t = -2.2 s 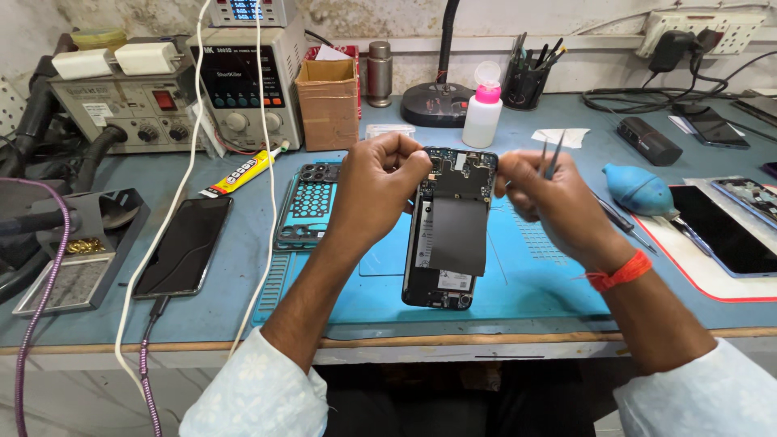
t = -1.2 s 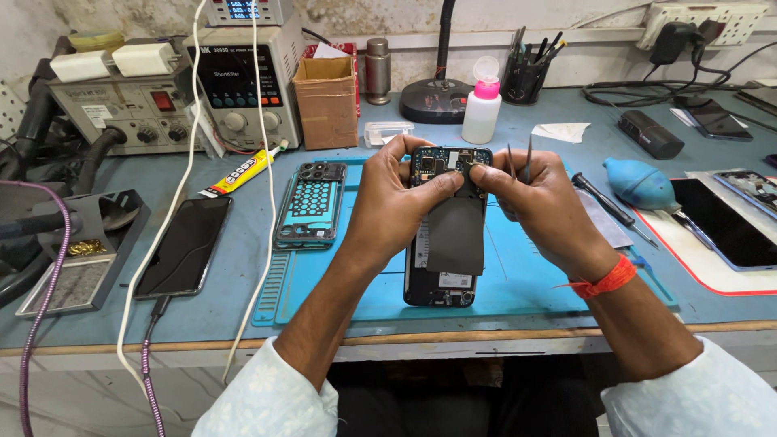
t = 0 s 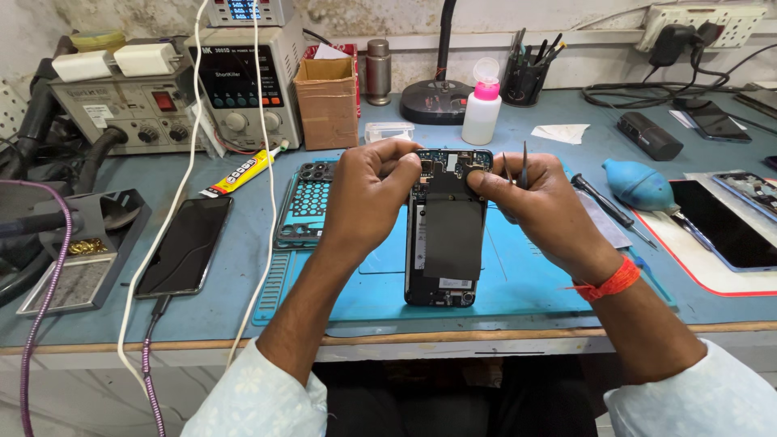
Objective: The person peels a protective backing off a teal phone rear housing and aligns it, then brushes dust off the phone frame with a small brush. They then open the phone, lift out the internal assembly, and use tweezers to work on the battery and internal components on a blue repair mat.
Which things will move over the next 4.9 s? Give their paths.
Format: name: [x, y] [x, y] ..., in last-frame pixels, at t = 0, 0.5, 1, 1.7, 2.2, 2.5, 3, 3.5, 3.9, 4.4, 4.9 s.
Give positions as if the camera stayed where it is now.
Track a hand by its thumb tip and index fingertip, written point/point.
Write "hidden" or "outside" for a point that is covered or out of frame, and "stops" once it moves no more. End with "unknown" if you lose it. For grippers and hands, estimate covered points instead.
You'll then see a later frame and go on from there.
left hand: [417, 156]/[429, 159] [414, 197]/[424, 152] [452, 169]/[427, 149] [434, 186]/[434, 144] [439, 186]/[437, 142] [441, 188]/[435, 142] [434, 189]/[434, 140] [462, 193]/[436, 141] [462, 190]/[434, 138] [462, 192]/[437, 140] [465, 192]/[453, 160]
right hand: [476, 178]/[475, 195] [482, 171]/[490, 193] [496, 166]/[473, 179] [476, 166]/[475, 183] stops

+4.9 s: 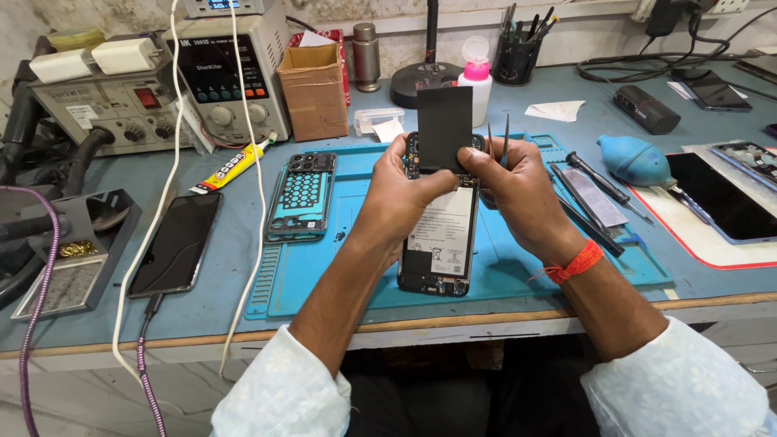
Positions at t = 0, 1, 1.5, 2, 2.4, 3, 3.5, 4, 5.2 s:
left hand: [456, 177]/[443, 144] [457, 169]/[435, 139] [463, 187]/[440, 144] [470, 175]/[444, 139] [466, 179]/[442, 144] [464, 173]/[438, 141] [460, 173]/[432, 132] [463, 170]/[447, 128] [465, 169]/[426, 129]
right hand: [465, 153]/[465, 173] [467, 152]/[464, 172] [467, 151]/[464, 172] [479, 144]/[476, 168] [474, 145]/[473, 171] [472, 146]/[475, 176] stops

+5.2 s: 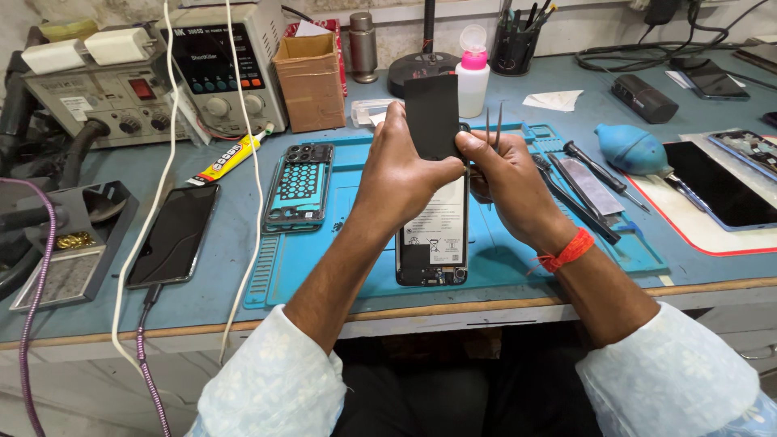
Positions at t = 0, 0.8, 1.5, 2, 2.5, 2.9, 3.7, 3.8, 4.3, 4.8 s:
metal tweezers: [493, 136] [482, 147] [487, 144] [483, 146] [481, 149] [475, 148] [491, 143] [492, 144] [489, 151] [483, 157]
left hand: [463, 159]/[423, 119] [442, 173]/[425, 123] [444, 170]/[426, 121] [435, 146]/[423, 126] [439, 166]/[425, 120] [439, 157]/[432, 116] [436, 145]/[445, 109] [435, 148]/[444, 110] [419, 171]/[429, 110] [412, 213]/[384, 147]
right hand: [465, 135]/[470, 166] [462, 164]/[462, 174] [464, 164]/[467, 174] [463, 159]/[460, 173] [455, 163]/[455, 178] [457, 165]/[449, 173] [457, 161]/[458, 169] [457, 161]/[455, 169] [453, 166]/[446, 169] [448, 171]/[443, 175]

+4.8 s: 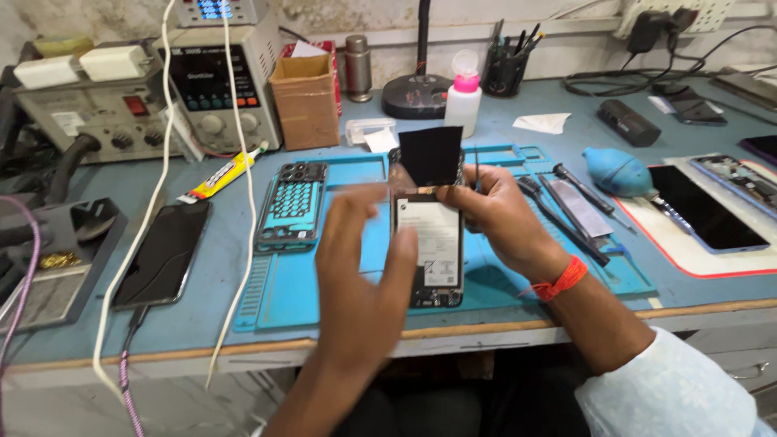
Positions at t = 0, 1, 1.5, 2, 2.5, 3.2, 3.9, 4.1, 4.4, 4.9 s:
opened smartphone with black flap: [427, 228] [435, 226] [429, 228] [429, 229] [420, 229] [425, 243] [449, 263] [450, 263] [451, 265] [460, 261]
metal tweezers: [476, 177] [482, 176] [477, 177] [478, 174] hidden hidden [498, 262] [498, 263] [498, 262] [505, 255]
left hand: [407, 235]/[381, 170] outside/[628, 339] [425, 191]/[405, 147] [424, 192]/[405, 147] [412, 197]/[375, 161] [400, 234]/[366, 195] [386, 278]/[381, 259] [385, 279]/[392, 269] [391, 287]/[402, 268] [420, 295]/[436, 258]
right hand: [442, 191]/[437, 195] [451, 188]/[450, 196] [447, 189]/[448, 196] [454, 186]/[451, 194] [470, 165]/[451, 170] [443, 289]/[439, 226] [478, 294]/[457, 248] [479, 296]/[456, 249] [484, 296]/[463, 249] [483, 269]/[477, 244]

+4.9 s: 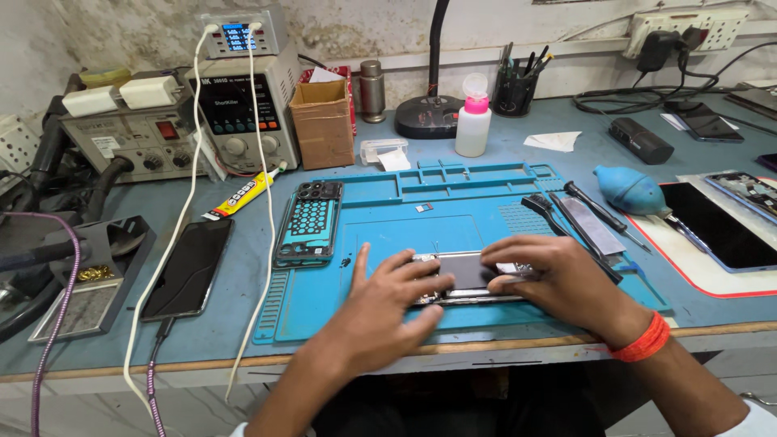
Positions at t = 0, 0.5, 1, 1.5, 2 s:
metal tweezers: [516, 272] [516, 270] [508, 234] [500, 202] [508, 187]
left hand: [431, 310]/[448, 274] [391, 295]/[418, 287] [434, 265]/[434, 249] [440, 246]/[441, 242] [443, 250]/[442, 246]
right hand: [494, 285]/[488, 260] [495, 281]/[491, 270] [496, 203]/[486, 207] [481, 177]/[470, 179] [486, 177]/[482, 172]

